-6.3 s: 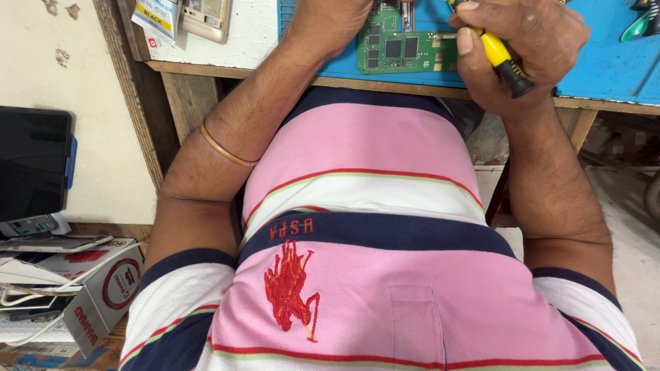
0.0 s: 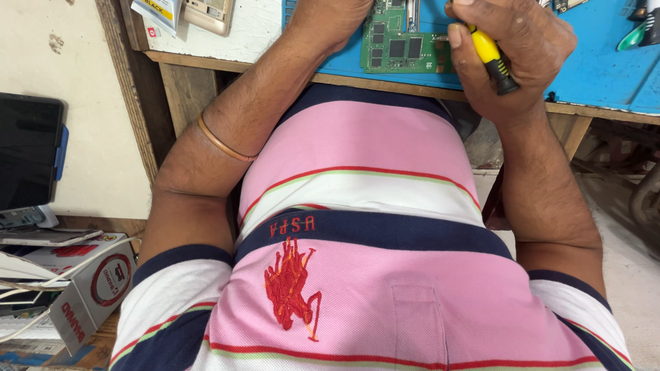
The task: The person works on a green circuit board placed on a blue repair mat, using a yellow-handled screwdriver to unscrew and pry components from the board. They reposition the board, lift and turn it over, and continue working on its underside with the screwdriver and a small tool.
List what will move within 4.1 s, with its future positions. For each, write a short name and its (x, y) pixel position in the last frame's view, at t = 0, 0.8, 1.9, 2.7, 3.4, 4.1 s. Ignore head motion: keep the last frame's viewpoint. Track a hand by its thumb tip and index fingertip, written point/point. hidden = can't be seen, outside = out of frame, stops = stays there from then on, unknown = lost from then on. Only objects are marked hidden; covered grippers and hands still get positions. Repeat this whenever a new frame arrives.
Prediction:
yellow and black screwdriver: (485, 46) (489, 49) (499, 55) (498, 63) (532, 32) (536, 34)
right hand: (463, 28)/(459, 8) (463, 25)/(461, 4) (480, 27)/(474, 17) (477, 34)/(473, 31) (507, 5)/outside (517, 4)/outside

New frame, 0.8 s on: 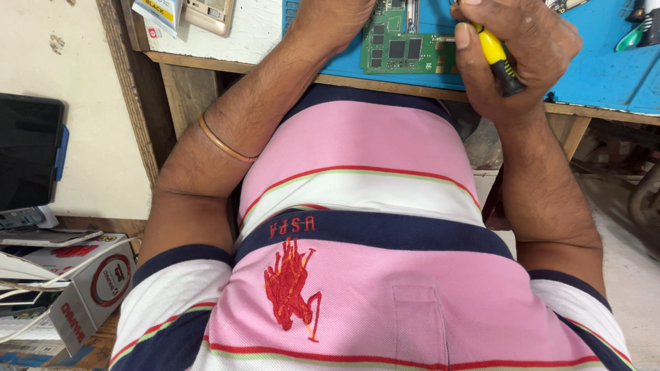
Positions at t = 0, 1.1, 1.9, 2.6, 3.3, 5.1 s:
yellow and black screwdriver: (492, 47) (501, 54) (501, 61) (535, 31) (539, 32) (526, 30)
left hand: outside/(377, 7) outside/(377, 7) outside/(384, 3) outside/(389, 6) outside (410, 2)/outside
right hand: (466, 23)/(463, 2) (482, 25)/(476, 15) (480, 33)/(475, 29) (509, 3)/outside (520, 2)/outside (507, 4)/outside

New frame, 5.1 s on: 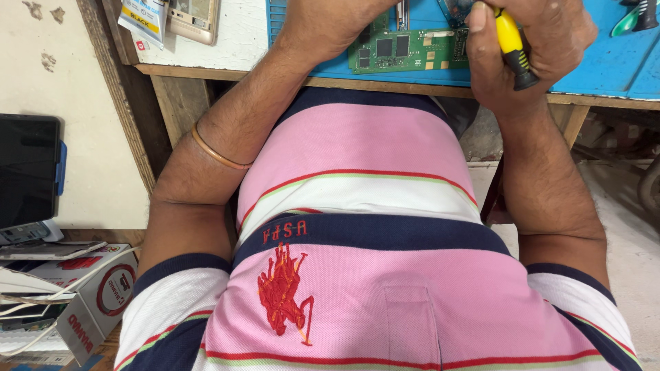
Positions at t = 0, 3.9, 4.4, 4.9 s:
yellow and black screwdriver: (507, 31) (488, 36) (490, 35) (498, 33)
right hand: (488, 6)/outside (470, 9)/outside (468, 8)/outside (474, 11)/outside

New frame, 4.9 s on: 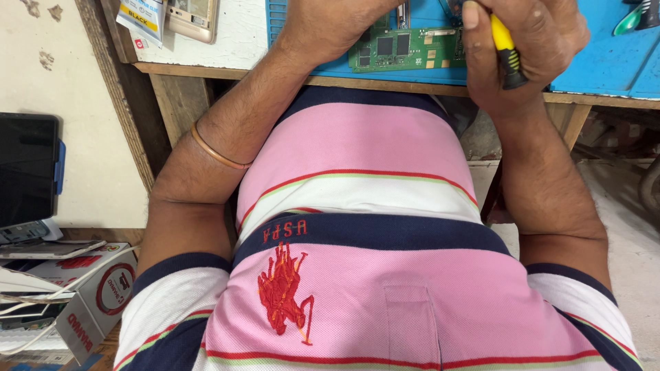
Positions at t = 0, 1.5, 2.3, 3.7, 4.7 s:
yellow and black screwdriver: (500, 31) (541, 20) (549, 16) (515, 33) (473, 38)
right hand: (476, 9)/outside outside outside (487, 11)/outside (458, 26)/outside

